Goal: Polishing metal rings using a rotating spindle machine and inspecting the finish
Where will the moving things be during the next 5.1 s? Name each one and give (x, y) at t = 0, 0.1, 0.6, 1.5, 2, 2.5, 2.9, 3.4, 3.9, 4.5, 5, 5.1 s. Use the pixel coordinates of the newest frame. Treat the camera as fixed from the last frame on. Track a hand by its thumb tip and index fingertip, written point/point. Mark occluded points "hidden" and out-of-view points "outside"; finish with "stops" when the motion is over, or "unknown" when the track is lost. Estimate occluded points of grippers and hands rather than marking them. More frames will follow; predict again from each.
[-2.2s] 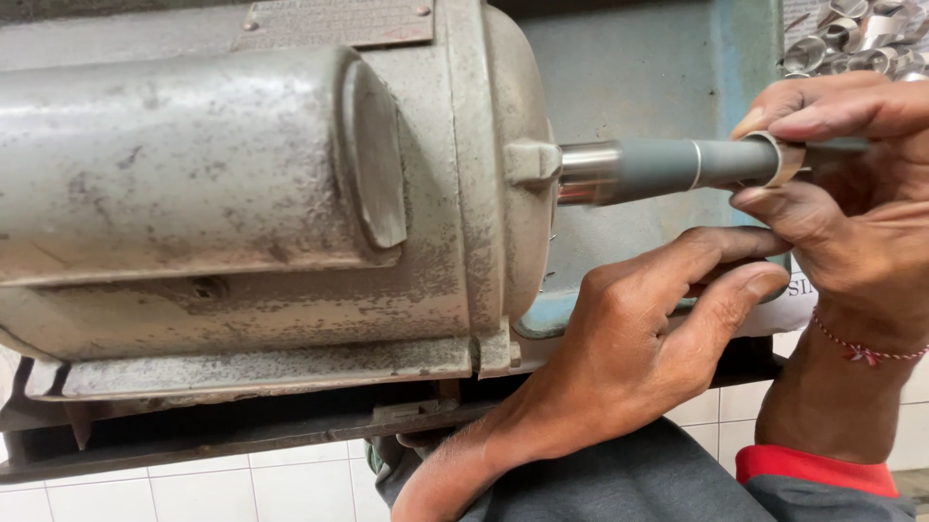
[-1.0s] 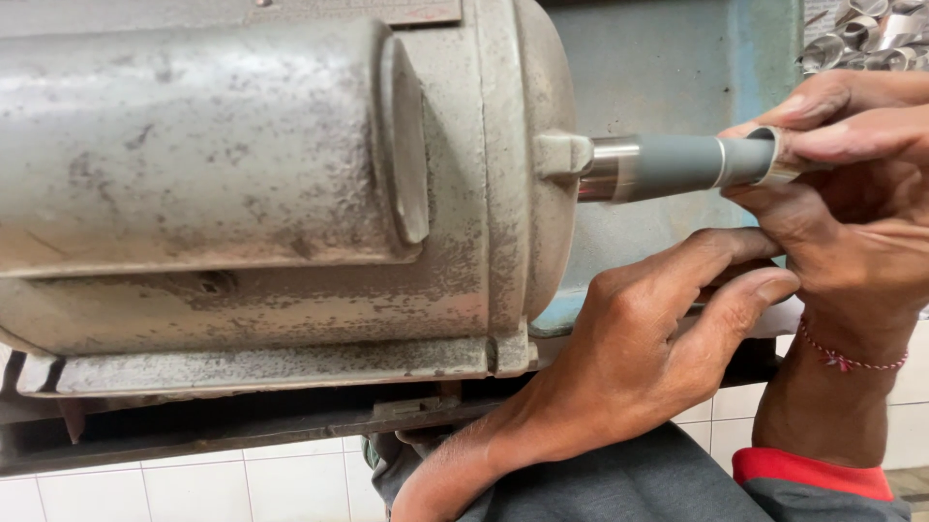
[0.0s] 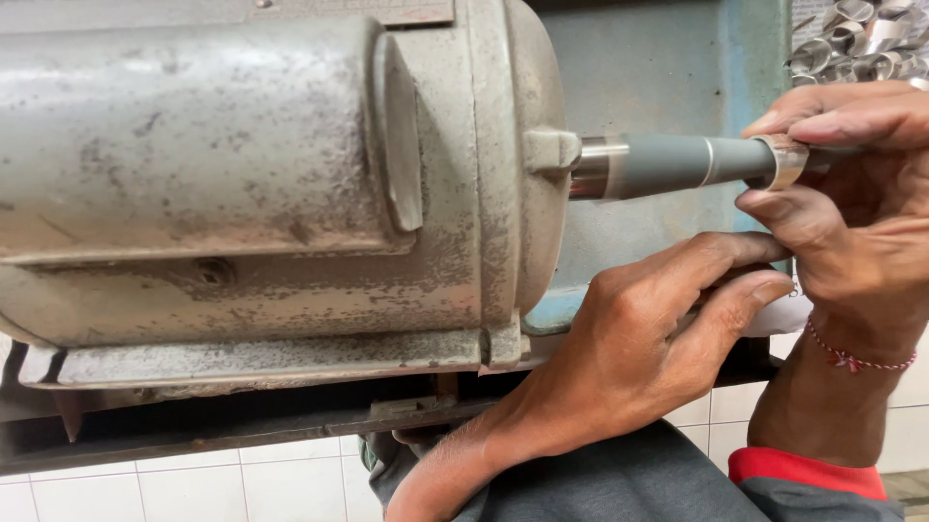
wide silver metal ring: (780, 162) (781, 161) (783, 161) (791, 164) (793, 164) (787, 161) (778, 161) (778, 161) (765, 167) (784, 164) (852, 154) (887, 153)
left hand: (770, 286)/(781, 262) (771, 287)/(781, 261) (773, 289)/(784, 264) (768, 299)/(786, 265) (768, 297)/(784, 263) (762, 293)/(780, 267) (740, 267)/(736, 188) (732, 253)/(750, 189) (721, 250)/(745, 193) (724, 257)/(743, 209) (743, 260)/(764, 219) (750, 264)/(771, 229)
right hand: (745, 183)/(823, 136) (748, 185)/(821, 135) (753, 180)/(814, 129) (766, 188)/(818, 134) (763, 186)/(818, 134) (752, 178)/(834, 136) (746, 177)/(812, 141) (751, 177)/(829, 158) (751, 182)/(822, 164) (762, 178)/(821, 148) (855, 172)/(876, 126) (900, 173)/(904, 125)

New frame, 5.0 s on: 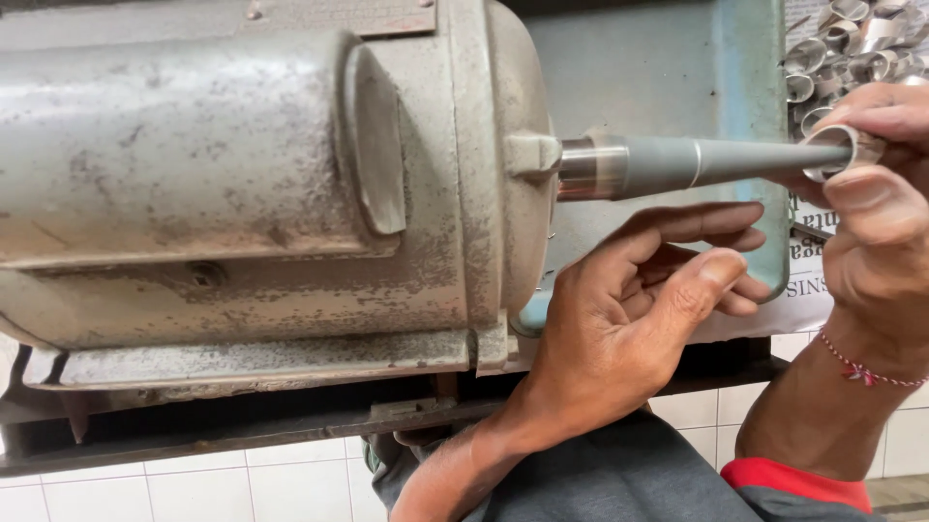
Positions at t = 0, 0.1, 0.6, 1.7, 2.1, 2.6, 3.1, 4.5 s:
wide silver metal ring: (842, 154) (876, 152) (822, 256) (771, 261) (780, 264) (780, 264) (773, 261) (774, 271)
left hand: (729, 260)/(751, 219) (736, 264)/(758, 229) (796, 295)/(777, 228) (778, 289)/(778, 227) (774, 291)/(767, 229) (762, 283)/(767, 233) (757, 270)/(768, 241) (787, 304)/(793, 301)
right hand: (845, 171)/(865, 126) (889, 172)/(893, 124) (842, 261)/(847, 236) (767, 268)/(803, 218) (773, 280)/(805, 247) (770, 284)/(816, 259) (783, 250)/(802, 242) (763, 300)/(790, 245)

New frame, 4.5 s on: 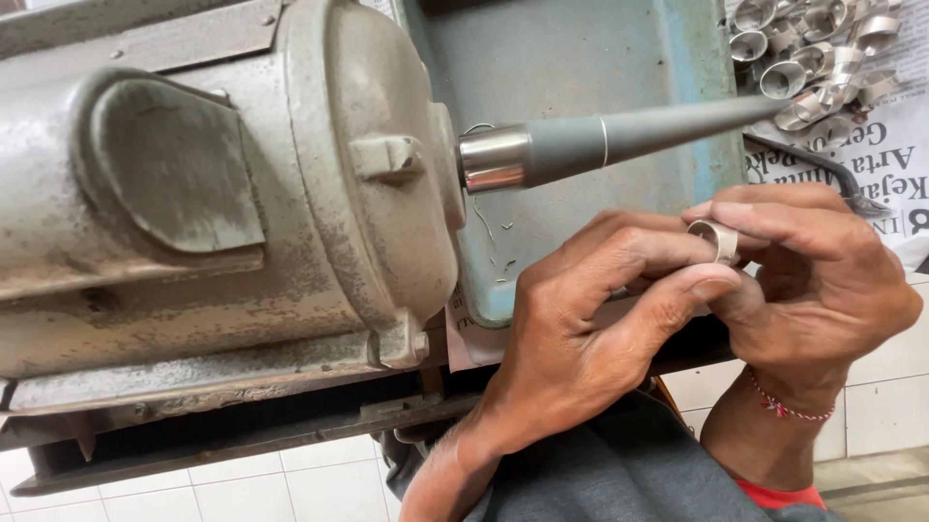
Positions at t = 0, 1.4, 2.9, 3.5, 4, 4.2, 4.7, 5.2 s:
wide silver metal ring: (713, 244) (713, 220) (721, 132) (677, 138) stops
left hand: (712, 277)/(720, 273) (685, 270)/(679, 211) (613, 288)/(624, 259) (633, 289)/(623, 264) (639, 286)/(623, 262) (644, 285)/(627, 261) (643, 286)/(624, 266) (643, 285)/(618, 266)
right hand: (713, 274)/(741, 213) (717, 237)/(748, 192) (691, 157)/(728, 99) (655, 171)/(678, 99) (650, 168)/(683, 106) (644, 168)/(674, 106) (652, 175)/(673, 103) (647, 173)/(667, 101)

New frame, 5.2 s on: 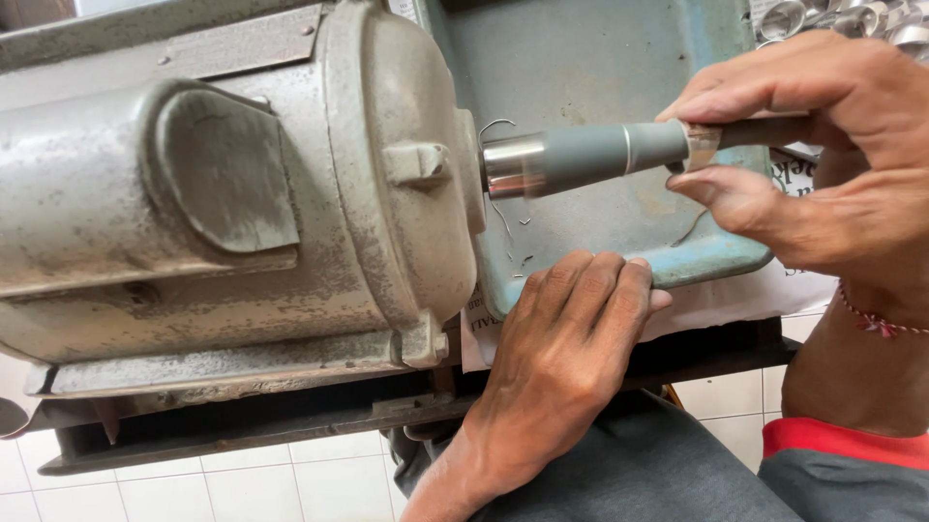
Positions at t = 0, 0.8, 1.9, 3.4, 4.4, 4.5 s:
right hand: (670, 181)/(693, 110) (671, 167)/(691, 114) (676, 168)/(682, 122) (657, 171)/(706, 110) (669, 166)/(664, 120) (671, 164)/(660, 119)

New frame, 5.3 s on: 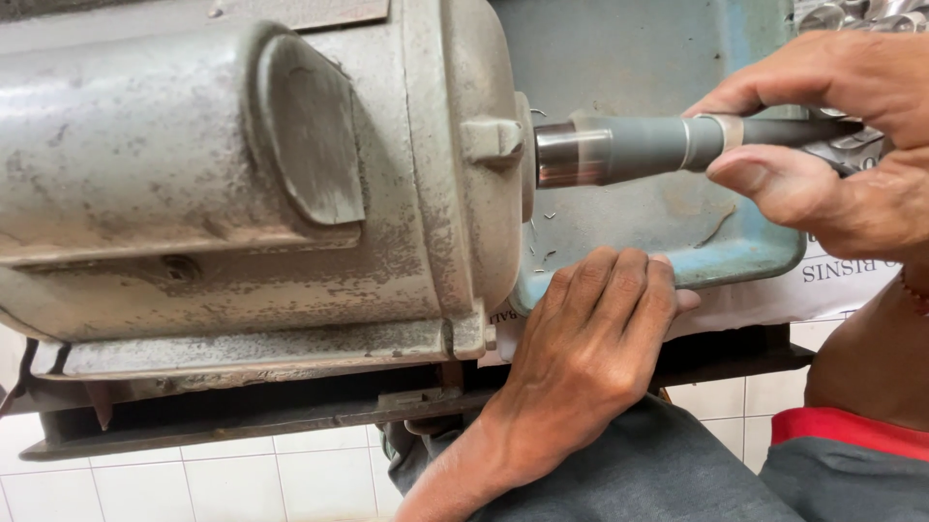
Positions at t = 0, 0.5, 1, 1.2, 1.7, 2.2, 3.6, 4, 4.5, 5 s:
wide silver metal ring: (727, 138) (726, 137) (733, 140) (729, 141) (723, 145) (738, 145) (730, 262) (738, 262) (747, 232) (831, 152)
left hand: (693, 291)/(658, 265) (692, 291)/(656, 267) (696, 294)/(659, 267) (695, 292)/(660, 266) (699, 290)/(659, 265) (700, 292)/(659, 266) (723, 295)/(725, 228) (754, 307)/(738, 226) (730, 273)/(739, 216) (720, 277)/(732, 240)
right hand: (714, 155)/(694, 127) (713, 154)/(690, 133) (695, 176)/(697, 155) (686, 171)/(710, 147) (695, 170)/(718, 129) (721, 166)/(741, 115) (771, 272)/(794, 247) (811, 274)/(791, 217) (742, 258)/(789, 199) (780, 182)/(877, 126)

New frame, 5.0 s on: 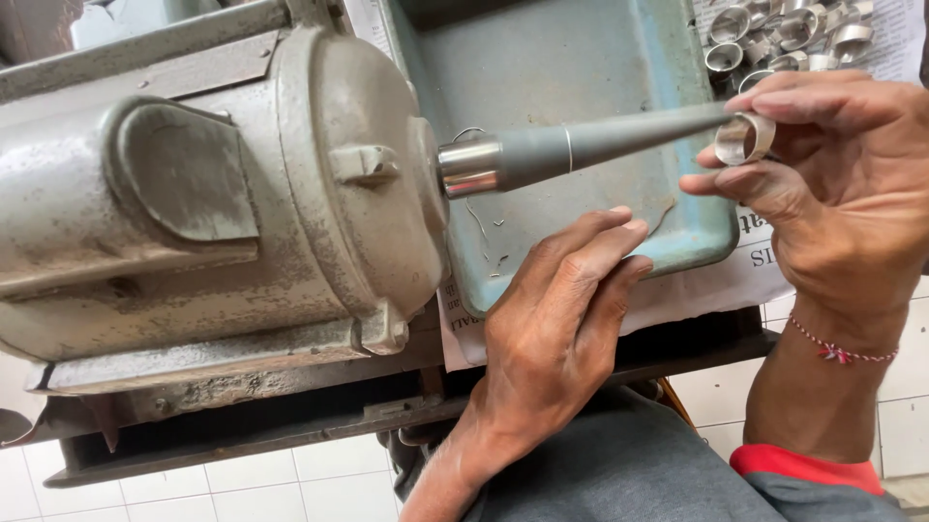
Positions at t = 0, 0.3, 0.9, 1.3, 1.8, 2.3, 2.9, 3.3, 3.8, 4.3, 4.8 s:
wide silver metal ring: (743, 139) (728, 117) (629, 139) (611, 140) (608, 142) (605, 141) (602, 142) (597, 141) (604, 140) (710, 151) (564, 179)
left hand: (636, 264)/(638, 228) (636, 263)/(639, 236) (633, 268)/(640, 243) (631, 269)/(636, 243) (627, 269)/(636, 243) (627, 269)/(636, 243) (626, 274)/(636, 245) (624, 273)/(637, 245) (625, 273)/(639, 246) (653, 274)/(645, 230) (600, 235)/(606, 206)
right hand: (703, 172)/(780, 112) (689, 152)/(762, 82) (630, 170)/(644, 102) (608, 174)/(625, 107) (599, 172)/(618, 107) (599, 170)/(619, 106) (598, 174)/(600, 146) (593, 171)/(593, 157) (604, 168)/(602, 116) (768, 158)/(760, 148) (640, 191)/(630, 173)

